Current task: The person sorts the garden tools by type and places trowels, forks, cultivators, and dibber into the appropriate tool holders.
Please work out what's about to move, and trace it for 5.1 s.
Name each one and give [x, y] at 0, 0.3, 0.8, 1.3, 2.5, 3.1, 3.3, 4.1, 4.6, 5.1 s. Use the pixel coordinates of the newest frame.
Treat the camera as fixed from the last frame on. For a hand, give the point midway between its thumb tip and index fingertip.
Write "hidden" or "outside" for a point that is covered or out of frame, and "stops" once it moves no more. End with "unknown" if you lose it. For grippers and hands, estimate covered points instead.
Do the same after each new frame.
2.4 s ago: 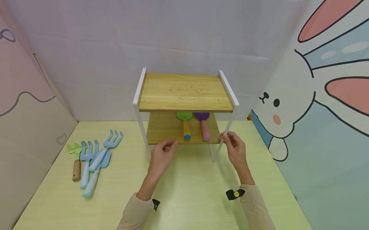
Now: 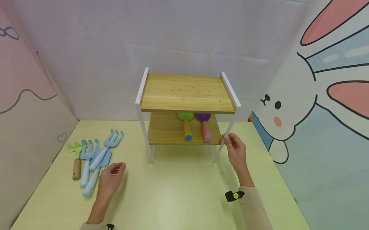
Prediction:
left hand: [123, 164] [118, 165] [109, 163] [102, 160] [96, 157] [96, 157] [98, 157] [105, 158] [110, 160] [111, 161]

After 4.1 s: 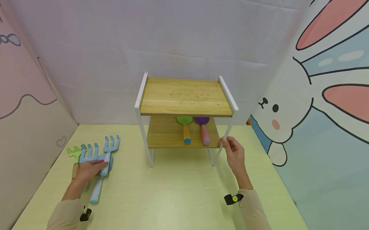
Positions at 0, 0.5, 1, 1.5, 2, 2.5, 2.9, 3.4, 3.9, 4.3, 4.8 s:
light blue garden fork: [108, 154] [112, 155] [111, 155] [114, 155] [117, 157] [120, 161] [123, 165] [130, 169] [134, 169] [143, 166] [153, 159]
left hand: [104, 161] [109, 164] [111, 165] [116, 167] [120, 170] [124, 175] [127, 180] [132, 184] [136, 185] [143, 182] [152, 176]

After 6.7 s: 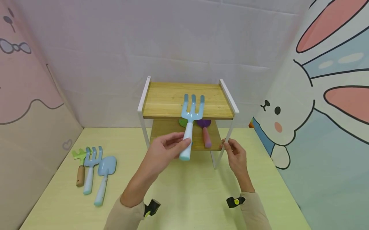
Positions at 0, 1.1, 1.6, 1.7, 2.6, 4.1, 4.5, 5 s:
light blue garden fork: [190, 124] [198, 112] [200, 107] [200, 107] [211, 98] [213, 96] stops
left hand: [187, 138] [199, 118] [204, 117] [205, 116] [216, 108] [214, 111] [209, 118] [204, 125]

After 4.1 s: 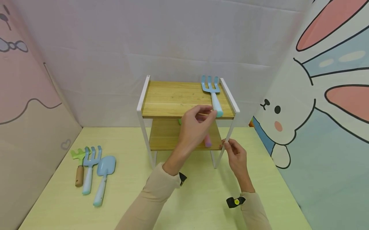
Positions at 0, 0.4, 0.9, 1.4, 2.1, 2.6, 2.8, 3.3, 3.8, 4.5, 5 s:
left hand: [214, 111] [209, 117] [205, 125] [195, 131] [183, 142] [173, 150] [168, 152] [157, 157] [146, 163] [128, 166] [115, 167]

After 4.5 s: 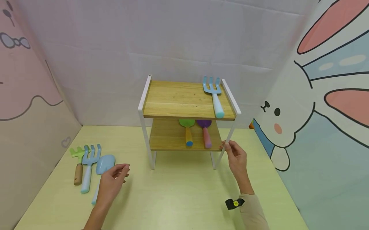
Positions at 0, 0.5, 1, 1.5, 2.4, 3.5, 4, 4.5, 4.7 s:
left hand: [128, 166] [114, 167] [101, 169] [89, 171] [82, 177] [88, 178] stops

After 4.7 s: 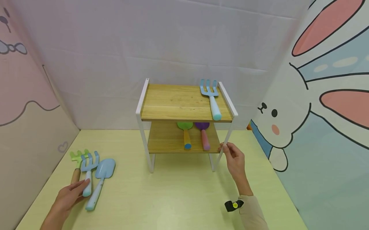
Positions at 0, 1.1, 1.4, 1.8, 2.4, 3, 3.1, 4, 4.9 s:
light blue garden fork: [89, 172] [94, 167] [97, 165] [102, 164] [111, 165] [124, 168] [127, 168] [152, 165] [170, 148]
left hand: [87, 180] [95, 177] [99, 176] [104, 178] [114, 179] [125, 182] [127, 183] [149, 180] [167, 164]

